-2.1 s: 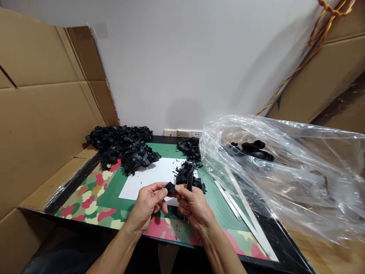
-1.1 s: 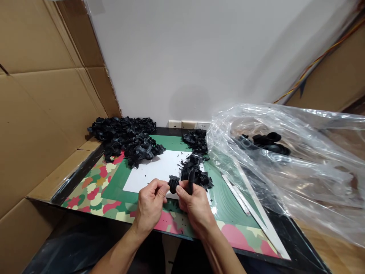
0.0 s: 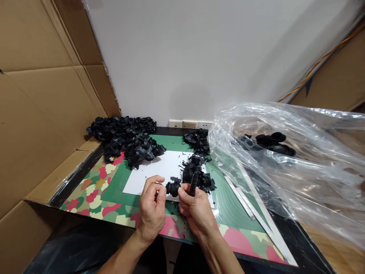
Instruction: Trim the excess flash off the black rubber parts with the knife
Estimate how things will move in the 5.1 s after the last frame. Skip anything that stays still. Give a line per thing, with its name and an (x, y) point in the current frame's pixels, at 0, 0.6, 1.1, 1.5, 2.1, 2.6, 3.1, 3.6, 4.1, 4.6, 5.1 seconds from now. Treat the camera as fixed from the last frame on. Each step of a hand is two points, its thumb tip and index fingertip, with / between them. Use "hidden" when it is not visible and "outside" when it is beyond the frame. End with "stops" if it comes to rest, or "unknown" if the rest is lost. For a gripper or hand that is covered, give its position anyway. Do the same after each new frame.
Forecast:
black-handled trimming tool: (194, 184) (194, 188) (192, 188) (221, 190) (211, 197) (208, 197) (219, 206) (211, 197) (210, 201) (190, 200) (210, 191)
black ribbed rubber part: (173, 187) (171, 192) (169, 190) (166, 192) (170, 194) (170, 195) (178, 205) (170, 198) (171, 197) (170, 191) (167, 191)
left hand: (161, 187)/(166, 194) (175, 199)/(172, 187) (172, 193)/(167, 187) (170, 195)/(168, 191) (173, 197)/(172, 193) (174, 198)/(172, 194) (179, 206)/(177, 202) (173, 200)/(172, 196) (174, 199)/(173, 195) (171, 194)/(172, 192) (171, 194)/(169, 189)
right hand: (177, 186)/(182, 190) (173, 191)/(176, 194) (173, 190)/(174, 195) (213, 186)/(198, 189) (195, 194)/(192, 190) (192, 195)/(190, 191) (197, 192)/(195, 194) (196, 196)/(194, 196) (192, 199)/(190, 198) (186, 198)/(182, 204) (202, 189)/(197, 198)

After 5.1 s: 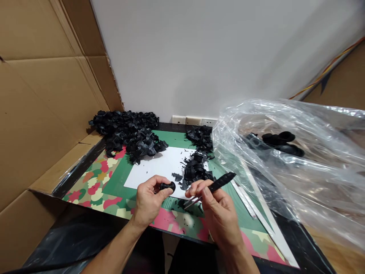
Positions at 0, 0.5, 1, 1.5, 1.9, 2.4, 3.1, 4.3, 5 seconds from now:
black-handled trimming tool: (212, 188) (195, 183) (192, 182) (193, 180) (192, 180) (190, 180) (185, 186) (193, 181) hidden
left hand: (171, 190)/(169, 185) (172, 190)/(173, 184) (176, 192)/(173, 181) (175, 192)/(172, 181) (173, 192)/(171, 181) (173, 192)/(170, 181) (167, 173)/(170, 187) (173, 189)/(171, 178) (171, 168)/(169, 159)
right hand: (204, 186)/(199, 195) (181, 185)/(180, 189) (180, 182)/(181, 189) (180, 182)/(182, 189) (179, 181)/(182, 189) (178, 181)/(182, 189) (175, 189)/(175, 186) (178, 182)/(182, 186) unknown

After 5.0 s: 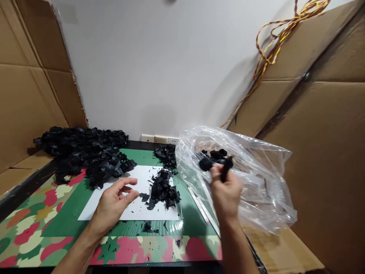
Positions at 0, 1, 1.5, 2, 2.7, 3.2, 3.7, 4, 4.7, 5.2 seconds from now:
black-handled trimming tool: hidden (184, 188) (165, 187) (189, 160) (151, 206) (143, 214) (146, 196) (178, 166) (148, 206) (172, 177)
black ribbed rubber part: hidden hidden (134, 194) (96, 202) (135, 200) (137, 204) (134, 207) (136, 213) (138, 209) (136, 209)
left hand: (139, 192)/(138, 183) (157, 209)/(157, 200) (139, 189)/(140, 194) (101, 194)/(99, 201) (138, 204)/(134, 207) (144, 203)/(139, 214) (144, 217)/(135, 232) (138, 214)/(135, 224) (136, 211)/(141, 213) (137, 213)/(137, 216)

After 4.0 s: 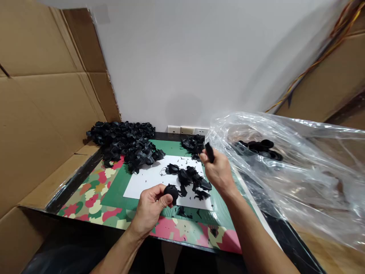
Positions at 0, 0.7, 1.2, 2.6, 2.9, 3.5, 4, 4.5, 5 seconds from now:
black-handled trimming tool: (210, 153) (181, 189) (204, 164) (200, 174) (197, 190) (197, 191) (189, 180) (207, 174) (186, 193)
black ribbed rubber part: (171, 193) (171, 190) (170, 190) (166, 189) (165, 186) (176, 193) (177, 198) (169, 192) (168, 189)
left hand: (173, 194)/(170, 203) (170, 192)/(174, 194) (171, 193)/(171, 196) (168, 192)/(165, 191) (162, 178)/(162, 186) (171, 182)/(170, 182) (187, 205)/(185, 216) (168, 185)/(169, 186) (167, 182)/(170, 181)
right hand: (203, 153)/(202, 158) (177, 187)/(180, 197) (197, 165)/(198, 173) (196, 172)/(201, 181) (187, 186)/(184, 181) (184, 187)/(181, 192) (191, 177)/(190, 179) (199, 172)/(198, 175) (173, 193)/(177, 199)

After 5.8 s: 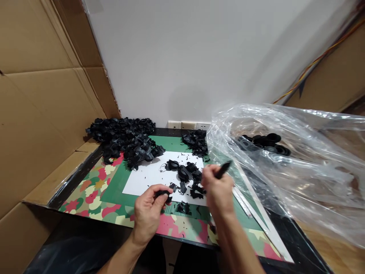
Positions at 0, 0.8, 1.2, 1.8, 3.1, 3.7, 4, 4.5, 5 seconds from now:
black-handled trimming tool: (222, 170) (170, 201) (190, 201) (181, 195) (182, 182) (178, 190) (204, 180) (194, 190) (180, 201)
black ribbed rubber part: (163, 196) (167, 189) (154, 177) (165, 184) (167, 183) (162, 183) (165, 184) (164, 185) (167, 187)
left hand: (169, 191)/(169, 188) (169, 187)/(172, 183) (152, 174)/(155, 170) (163, 181)/(166, 177) (171, 186)/(169, 178) (165, 183)/(163, 182) (164, 181)/(165, 175) (164, 183)/(168, 175) (170, 189)/(170, 178)
right hand: (202, 169)/(205, 176) (175, 184)/(171, 190) (184, 192)/(186, 202) (177, 186)/(173, 194) (174, 188)/(177, 192) (180, 192)/(180, 194) (200, 181)/(201, 185) (181, 191)/(182, 194) (179, 192)/(175, 201)

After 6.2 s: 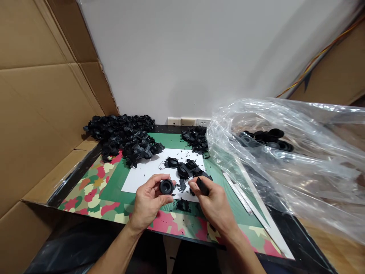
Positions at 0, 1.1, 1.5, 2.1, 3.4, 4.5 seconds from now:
black-handled trimming tool: (202, 186) (189, 186) (184, 188) (185, 188) (205, 188) (220, 185)
black ribbed rubber part: (167, 187) (164, 187) (167, 189) (166, 189) (168, 194) (168, 197)
left hand: (175, 197)/(169, 178) (172, 195)/(164, 174) (169, 194)/(171, 181) (169, 191)/(168, 186) (172, 196)/(173, 192) (171, 199)/(172, 194)
right hand: (191, 182)/(192, 190) (176, 186)/(176, 192) (171, 190)/(173, 196) (171, 188)/(175, 195) (187, 187)/(183, 188) (200, 182)/(196, 185)

